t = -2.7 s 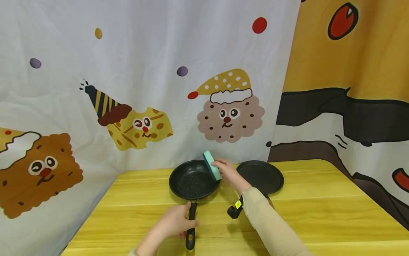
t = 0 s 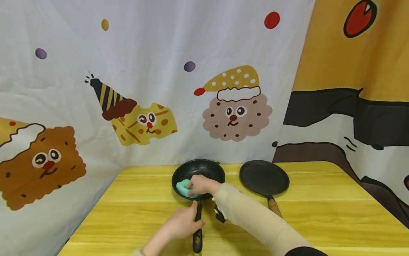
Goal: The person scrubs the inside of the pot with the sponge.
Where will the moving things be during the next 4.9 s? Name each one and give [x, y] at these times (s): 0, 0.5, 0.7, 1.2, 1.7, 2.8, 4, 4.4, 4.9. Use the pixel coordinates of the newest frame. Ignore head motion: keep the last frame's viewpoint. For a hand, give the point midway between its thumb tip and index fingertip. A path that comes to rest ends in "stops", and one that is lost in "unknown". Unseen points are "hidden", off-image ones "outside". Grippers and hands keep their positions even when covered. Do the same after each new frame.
teal sponge with dark scouring side: [187, 188] [185, 182] [186, 179] [190, 173] [199, 168] [213, 180] [209, 191] [205, 193] [201, 193]
right hand: [187, 193] [186, 187] [188, 185] [195, 179] [204, 173] [217, 181] [207, 195] [204, 195] [199, 197]

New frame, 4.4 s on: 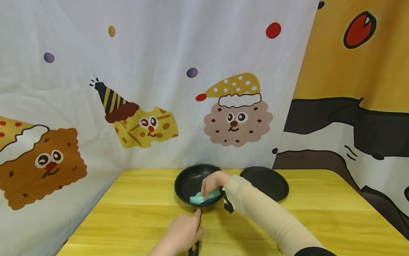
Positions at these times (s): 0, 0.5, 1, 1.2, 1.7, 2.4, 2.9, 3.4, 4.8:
teal sponge with dark scouring side: [204, 198] [201, 197] [195, 197] [193, 196] [189, 189] [192, 180] [199, 177] [207, 182] [204, 201]
right hand: [203, 200] [198, 201] [194, 201] [191, 200] [188, 193] [197, 185] [203, 183] [210, 186] [201, 205]

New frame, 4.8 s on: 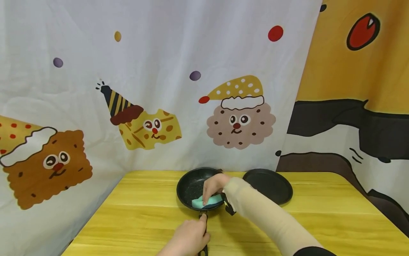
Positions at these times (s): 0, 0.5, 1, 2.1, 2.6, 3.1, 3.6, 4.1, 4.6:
teal sponge with dark scouring side: [207, 203] [196, 199] [198, 191] [234, 167] [265, 167] [288, 170] [307, 178] [316, 184] [315, 186]
left hand: [208, 227] [210, 226] [209, 227] [208, 219] stops
right hand: [203, 206] [194, 205] [197, 196] [233, 167] [263, 165] [286, 169] [306, 177] [316, 182] [314, 184]

